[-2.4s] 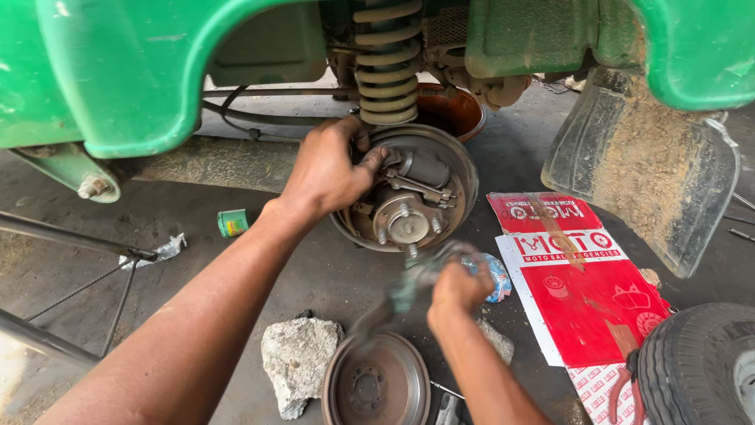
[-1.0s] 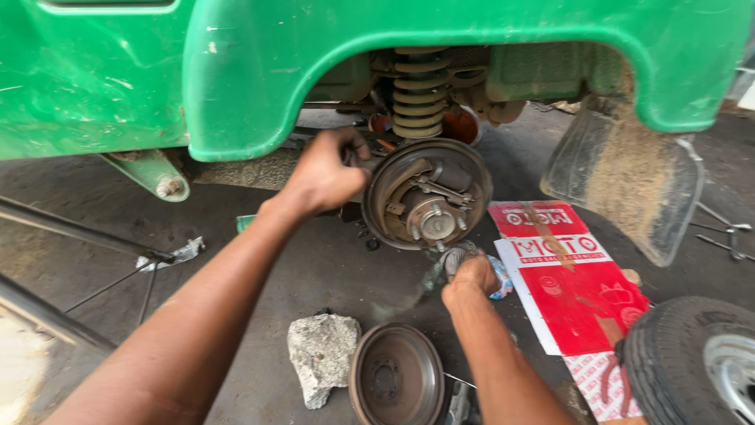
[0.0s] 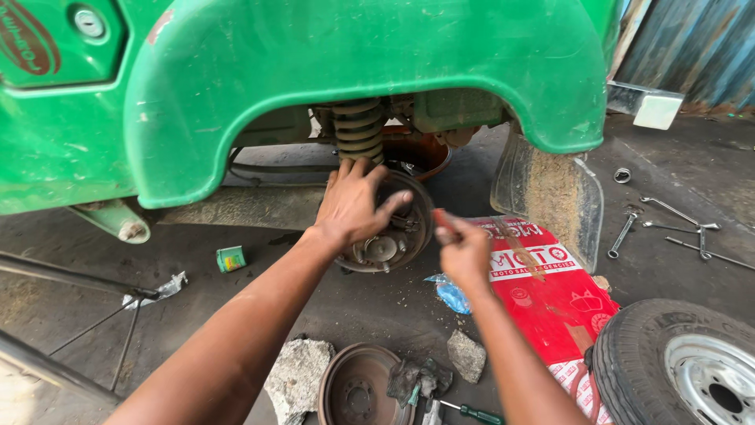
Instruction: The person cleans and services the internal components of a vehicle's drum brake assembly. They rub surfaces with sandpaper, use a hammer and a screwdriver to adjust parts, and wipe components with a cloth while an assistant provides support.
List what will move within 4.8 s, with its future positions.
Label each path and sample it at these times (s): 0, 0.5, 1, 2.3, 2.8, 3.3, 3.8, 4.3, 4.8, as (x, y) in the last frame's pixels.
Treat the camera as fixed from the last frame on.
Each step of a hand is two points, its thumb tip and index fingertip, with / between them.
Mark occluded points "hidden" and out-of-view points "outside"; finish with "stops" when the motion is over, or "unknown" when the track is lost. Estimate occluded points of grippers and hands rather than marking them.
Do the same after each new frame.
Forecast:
small red sandpaper piece: (442, 222) (421, 223) (426, 222) (427, 215) (421, 229) (422, 243) (421, 224) (420, 245) (422, 240)
left hand: (409, 200)/(385, 173) (401, 213)/(393, 171) (415, 206)/(397, 154) (411, 212)/(406, 174) stops
right hand: (438, 224)/(441, 206) (423, 231)/(422, 217) (427, 223)/(422, 210) (428, 232)/(429, 216) (427, 242)/(423, 220) (421, 240)/(422, 227) (422, 226)/(416, 207) (420, 249)/(422, 227) (417, 257)/(420, 225)

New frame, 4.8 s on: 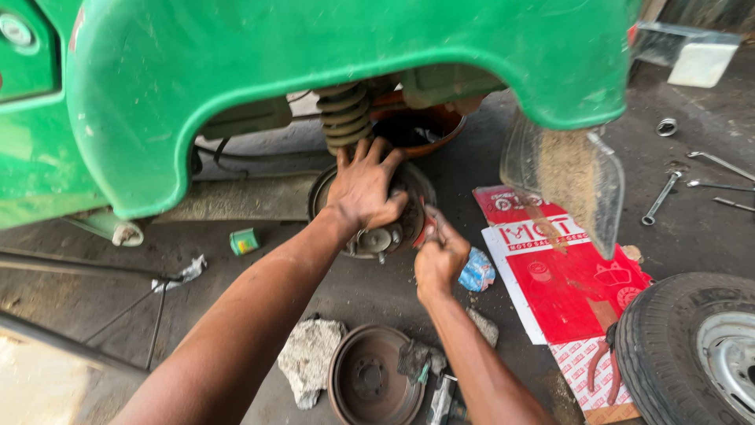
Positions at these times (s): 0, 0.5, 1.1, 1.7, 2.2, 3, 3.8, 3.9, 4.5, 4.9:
small red sandpaper piece: (425, 224) (402, 256) (415, 238) (420, 233) (416, 242) (403, 256) (430, 222) (389, 215) (319, 199) hidden
left hand: (403, 198)/(401, 151) (402, 200)/(398, 153) (399, 200)/(396, 153) (401, 200)/(397, 152) (399, 200)/(399, 152) (395, 201)/(394, 154) (371, 187)/(357, 163) (368, 198)/(357, 183) (320, 210)/(318, 194) (320, 206)/(334, 186)
right hand: (420, 243)/(422, 208) (410, 251)/(415, 233) (420, 237)/(421, 216) (430, 224)/(426, 203) (432, 234)/(429, 218) (415, 246)/(417, 234) (445, 201)/(465, 179) (409, 191)/(430, 168) (385, 169)/(404, 160) (391, 156)/(408, 151)

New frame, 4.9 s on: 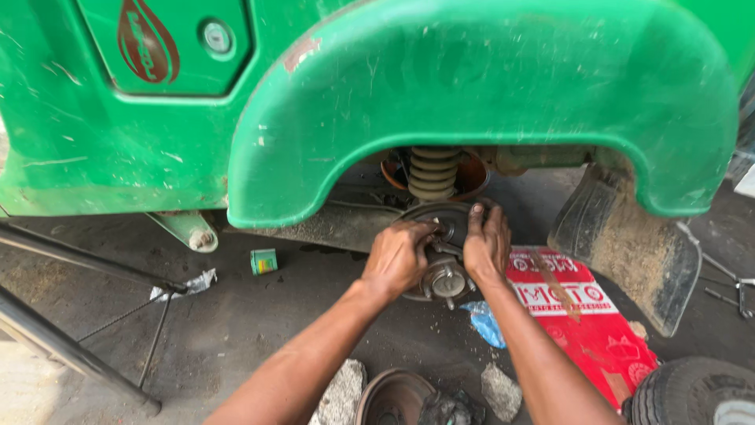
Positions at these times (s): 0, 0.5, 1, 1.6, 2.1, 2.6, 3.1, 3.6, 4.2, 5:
dirty dark green rag: (451, 410) (451, 410) (451, 410) (451, 410) (451, 410) (451, 410) (538, 348) (543, 417) stops
small red sandpaper piece: hidden hidden hidden hidden hidden hidden hidden (391, 393) outside outside
long grey-backed sandpaper strip: hidden hidden hidden hidden hidden hidden hidden hidden (451, 404) (496, 338)
left hand: (414, 241)/(429, 225) (406, 248)/(425, 226) (417, 243)/(434, 220) (407, 253)/(424, 230) (441, 372)/(460, 349) (432, 400)/(431, 387) (392, 374)/(389, 365) (437, 392)/(413, 379) (429, 404)/(414, 381) (366, 305)/(369, 306)
right hand: (477, 206)/(484, 203) (473, 209)/(497, 208) (468, 207)/(492, 207) (474, 208)/(497, 204) (542, 393)/(546, 380) outside/(488, 396) (545, 324)/(544, 322) (465, 402)/(443, 378) (461, 402)/(454, 389) (521, 310)/(511, 305)

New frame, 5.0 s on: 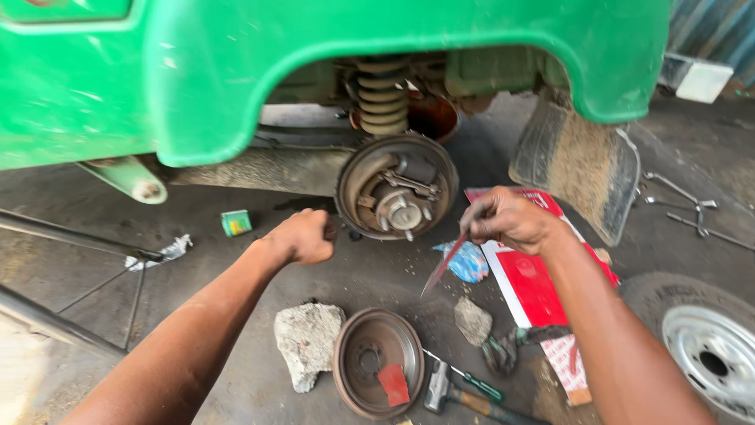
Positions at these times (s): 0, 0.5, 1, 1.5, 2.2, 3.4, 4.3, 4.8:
long grey-backed sandpaper strip: (446, 260) (386, 173) (349, 158) (360, 157) (368, 151) (375, 152) stops
left hand: (320, 246)/(325, 247) (361, 197)/(349, 185) (328, 181)/(324, 173) (333, 180)/(325, 178) (336, 181)/(334, 176) (339, 163)/(341, 167) (344, 157)/(346, 164) (340, 165)/(341, 172)
right hand: (467, 230)/(458, 227) (421, 158)/(422, 152) (360, 139)/(384, 118) (384, 146)/(390, 135) (399, 145)/(407, 135) (398, 150)/(401, 142) (407, 148)/(415, 141) (404, 149)/(411, 144)

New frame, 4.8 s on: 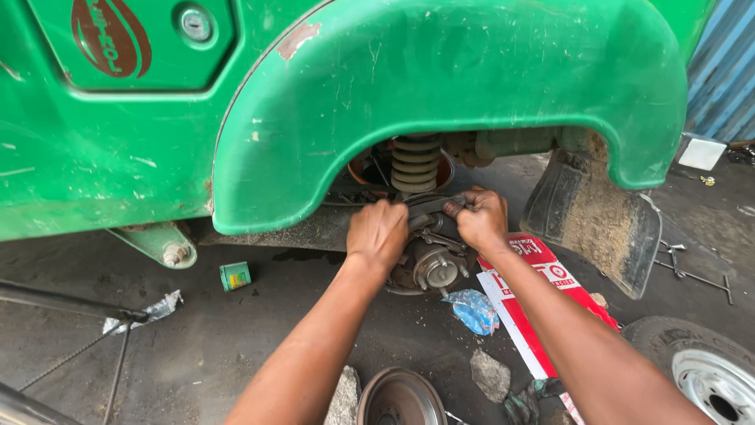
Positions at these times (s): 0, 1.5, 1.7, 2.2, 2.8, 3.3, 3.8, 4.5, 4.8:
long grey-backed sandpaper strip: (427, 208) (408, 215) (406, 212) (408, 214) (414, 217) (411, 211) (415, 217) (414, 217) (406, 225)
left hand: (390, 222)/(389, 229) (388, 234)/(384, 229) (386, 230)/(386, 208) (394, 234)/(388, 224) (395, 233)/(393, 219) (393, 234)/(388, 227) (396, 237)/(393, 221) (395, 236)/(392, 221) (389, 243)/(383, 241)
right hand: (450, 207)/(455, 202) (429, 206)/(417, 200) (433, 202)/(421, 190) (435, 208)/(423, 201) (444, 209)/(424, 200) (437, 209)/(427, 199) (438, 209)/(431, 200) (435, 210)/(424, 203) (431, 215)/(422, 206)

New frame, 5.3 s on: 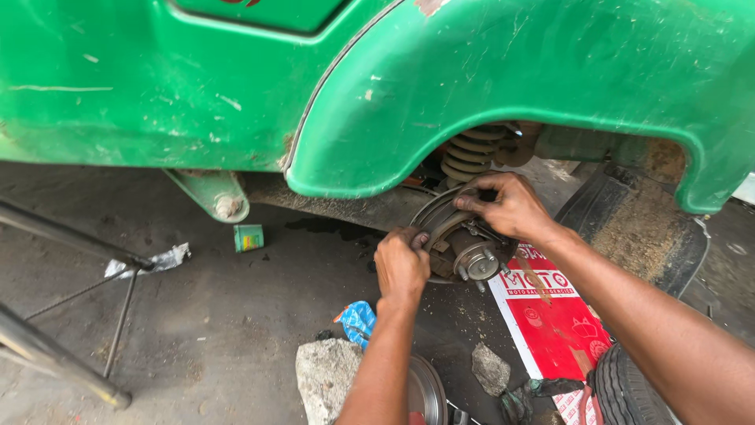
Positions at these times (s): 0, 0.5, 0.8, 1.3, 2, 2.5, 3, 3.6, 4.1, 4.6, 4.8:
long grey-backed sandpaper strip: (440, 217) (429, 215) (431, 217) (440, 213) (448, 214) (462, 206) (464, 207) (457, 202) (458, 205) (464, 205) (469, 203)
left hand: (418, 239)/(422, 230) (410, 236)/(409, 232) (408, 236)/(411, 233) (414, 236)/(415, 229) (431, 239)/(426, 230) (437, 220)/(438, 211) (435, 226)/(434, 212) (437, 230)/(429, 215) (435, 230)/(431, 222) (436, 225)/(436, 218) (440, 220)/(439, 216)
right hand: (458, 204)/(464, 194) (437, 198)/(461, 198) (449, 196)/(465, 186) (463, 196)/(469, 188) (475, 202)/(478, 192) (491, 199)/(493, 190) (488, 198)/(488, 192) (485, 193)/(484, 182) (482, 192)/(482, 182) (488, 191)/(489, 181) (493, 198)/(492, 196)

